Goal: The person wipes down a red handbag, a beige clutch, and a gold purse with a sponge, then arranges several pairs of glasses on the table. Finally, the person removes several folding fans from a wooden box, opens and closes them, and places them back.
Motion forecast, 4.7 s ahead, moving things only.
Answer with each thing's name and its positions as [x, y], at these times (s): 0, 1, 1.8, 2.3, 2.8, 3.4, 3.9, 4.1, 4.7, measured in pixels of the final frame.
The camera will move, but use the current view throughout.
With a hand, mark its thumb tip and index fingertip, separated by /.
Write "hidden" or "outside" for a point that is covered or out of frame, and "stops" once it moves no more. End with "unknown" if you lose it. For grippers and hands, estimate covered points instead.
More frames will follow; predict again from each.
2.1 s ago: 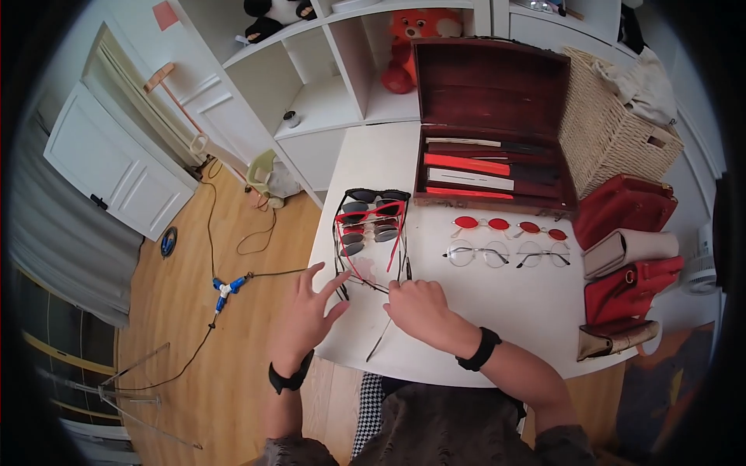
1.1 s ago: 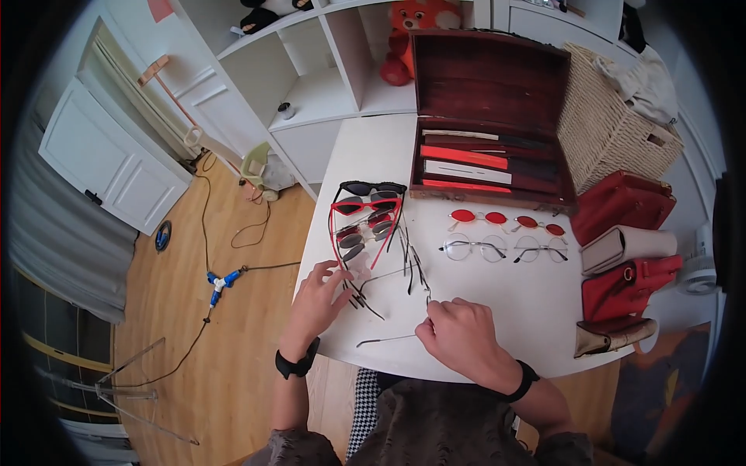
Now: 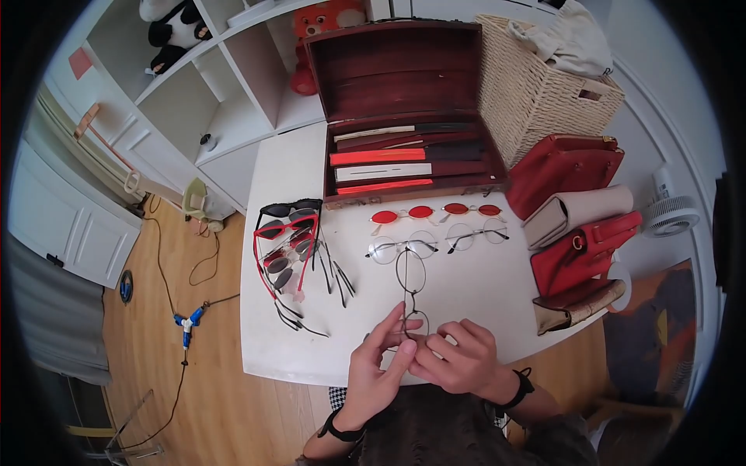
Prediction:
round clear glasses with black wire frame: [413, 298] [434, 331] [482, 275] [488, 271] [489, 265] [493, 272] [495, 267] [494, 266] [488, 269]
left hand: [411, 342]/[402, 304] [415, 343]/[406, 311] [470, 285]/[458, 265] [464, 298]/[453, 269] [462, 287]/[461, 271] [469, 283]/[455, 262] [471, 293]/[453, 266] [467, 289]/[451, 260] [282, 295]/[271, 282]
right hand: [417, 352]/[428, 348] [454, 331]/[459, 315] [492, 313]/[498, 280] [497, 312]/[504, 279] [496, 307]/[499, 282] [496, 305]/[501, 280] [493, 306]/[497, 280] [489, 309]/[493, 282] [432, 323]/[428, 293]

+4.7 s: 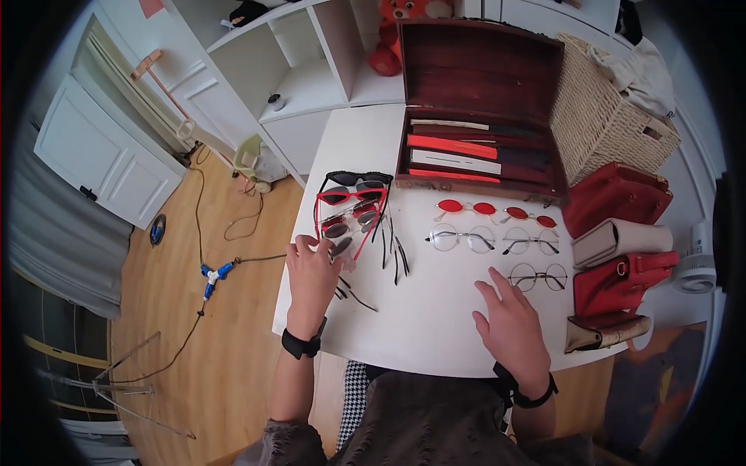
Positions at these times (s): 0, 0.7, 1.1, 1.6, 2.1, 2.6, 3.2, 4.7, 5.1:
round blue-black sunglasses with metal frame: [353, 235] [323, 246] [301, 283] [266, 292] [441, 307] [455, 313] [451, 323] [462, 274] [462, 274]
left hand: [335, 261]/[328, 245] [306, 264]/[301, 266] [288, 293]/[284, 287] [270, 289]/[262, 276] [408, 319]/[410, 303] [433, 313]/[437, 295] [435, 318]/[448, 306] [397, 297]/[394, 281] [341, 244]/[344, 228]
right hand: [482, 315]/[486, 285] [483, 323]/[487, 293] [481, 322]/[485, 293] [479, 322]/[482, 293] [458, 309]/[469, 271] [478, 294]/[465, 284] [442, 341]/[438, 314] [478, 272]/[477, 265] [466, 280]/[468, 266]

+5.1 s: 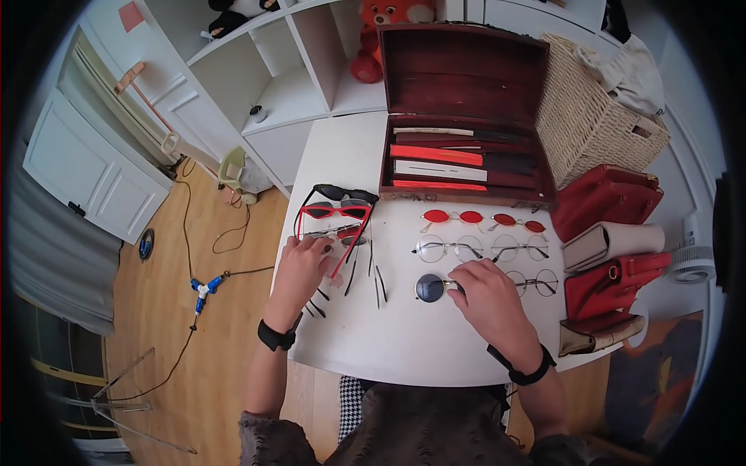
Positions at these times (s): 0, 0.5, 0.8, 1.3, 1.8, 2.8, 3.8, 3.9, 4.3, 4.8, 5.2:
round dark grey sunglasses with thin frame: [335, 245] [335, 257] [332, 248] [332, 268] [336, 270] [353, 328] [390, 333] [395, 335] [437, 343] [467, 340] [477, 349]
left hand: [327, 261]/[329, 245] [318, 264]/[316, 251] [320, 257]/[315, 253] [317, 280]/[323, 269] [337, 281]/[340, 265] [346, 329]/[357, 326] [364, 321]/[364, 307] [350, 321]/[349, 311] [339, 318]/[337, 310] [415, 355]/[412, 317] [434, 366]/[419, 306]
right hand: [454, 294]/[455, 280] [451, 297]/[453, 285] [450, 299]/[453, 289] [443, 303]/[448, 294] [377, 298]/[391, 288] [373, 270]/[379, 264] [405, 365]/[405, 361] [404, 369]/[407, 365] [441, 373]/[451, 363] [483, 358]/[492, 362] [485, 348]/[498, 361]

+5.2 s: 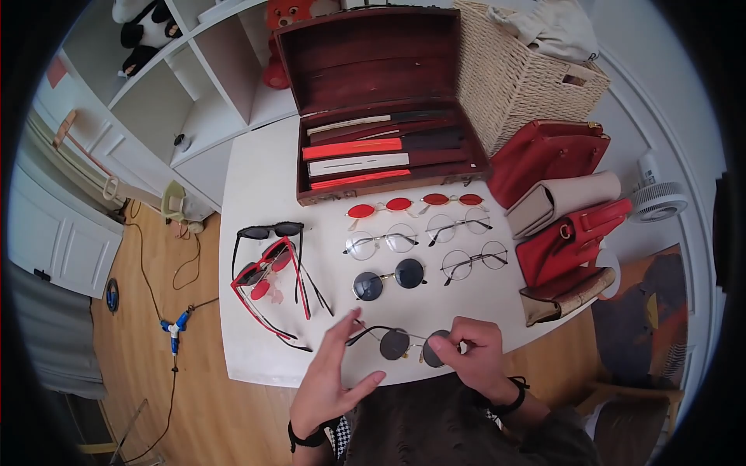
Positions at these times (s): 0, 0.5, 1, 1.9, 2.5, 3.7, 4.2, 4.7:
round dark grey sunglasses with thin frame: [416, 346] [430, 336] [419, 354] [453, 331] [476, 306] [485, 304] stops
round red-lens sunglasses: [270, 276] [270, 276] [270, 276] [270, 276] [270, 276] [261, 274] [251, 280] [175, 273]
left hand: [381, 369]/[348, 311] [379, 376]/[354, 328] [428, 378]/[424, 340] [461, 339]/[451, 317] [447, 345]/[447, 302] [258, 289]/[251, 284] [228, 298]/[228, 289] [176, 305]/[169, 291]
right hand: [430, 342]/[449, 351] [450, 320]/[462, 339] [416, 344]/[418, 338] [461, 345]/[465, 321] [495, 314]/[492, 291] [440, 347]/[425, 320] [429, 352]/[419, 327] [426, 350]/[420, 322]

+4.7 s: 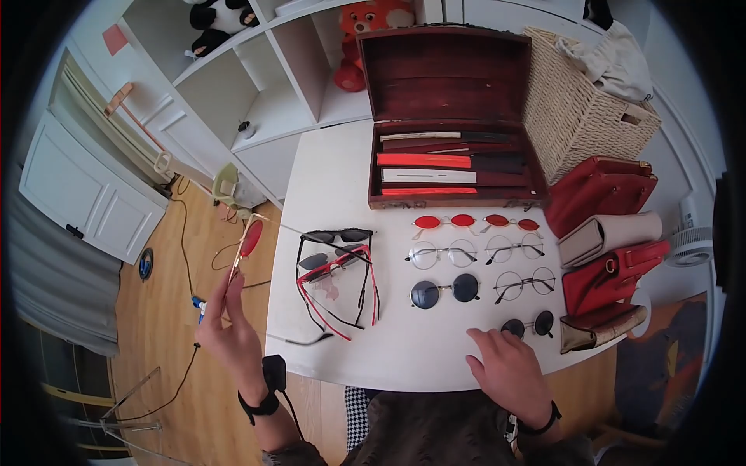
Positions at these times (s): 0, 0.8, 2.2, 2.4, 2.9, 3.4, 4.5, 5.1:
round red-lens sunglasses: [241, 255] [449, 363] [452, 356] [447, 352] [444, 346] stops
round black sunglasses with double bridge: [333, 267] [333, 267] [333, 267] [333, 267] [333, 267] [333, 267] [331, 266] [276, 311]
left hand: [237, 286]/[232, 271] [429, 363]/[437, 355] [416, 362]/[418, 328] [419, 371]/[431, 336] [409, 368]/[414, 331] [424, 358]/[426, 326] [310, 279]/[311, 269] [289, 312]/[292, 299]
right hand: [474, 361]/[474, 334] [484, 360]/[462, 341] [457, 358]/[457, 341] [452, 353]/[453, 340] [509, 339]/[507, 317] [528, 338]/[529, 320] [487, 332]/[496, 308] [472, 346]/[481, 308]

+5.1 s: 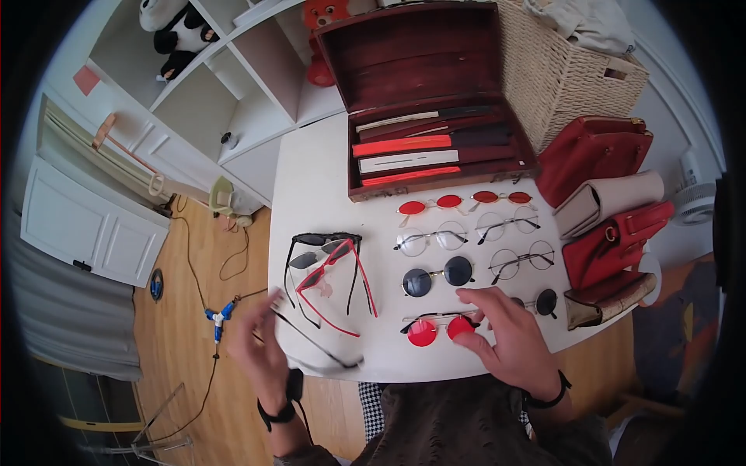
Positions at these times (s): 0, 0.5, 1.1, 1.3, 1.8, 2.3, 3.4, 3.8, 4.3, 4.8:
round black sunglasses with double bridge: [262, 317] [422, 358] [437, 348] [433, 351] [432, 385] [528, 343] [518, 340] stops
red cat-eye sunglasses: [325, 264] [325, 264] [325, 264] [325, 264] [325, 264] [325, 264] [330, 263] [309, 301] [423, 374] [435, 366]
left hand: [275, 316]/[275, 304] [411, 371]/[413, 355] [394, 382]/[405, 341] [393, 350]/[402, 336] [432, 401]/[426, 355] [450, 386]/[452, 354] [318, 281]/[314, 272] [298, 303]/[299, 297] [398, 366]/[400, 357] [392, 421]/[411, 361]
right hand: [460, 335]/[466, 295] [432, 374]/[426, 347] [441, 334]/[441, 328] [436, 348]/[434, 329] [418, 403]/[409, 376] [533, 345]/[527, 334] [527, 343]/[524, 326] [509, 353]/[516, 324] [445, 411]/[438, 364] [463, 359]/[465, 353]

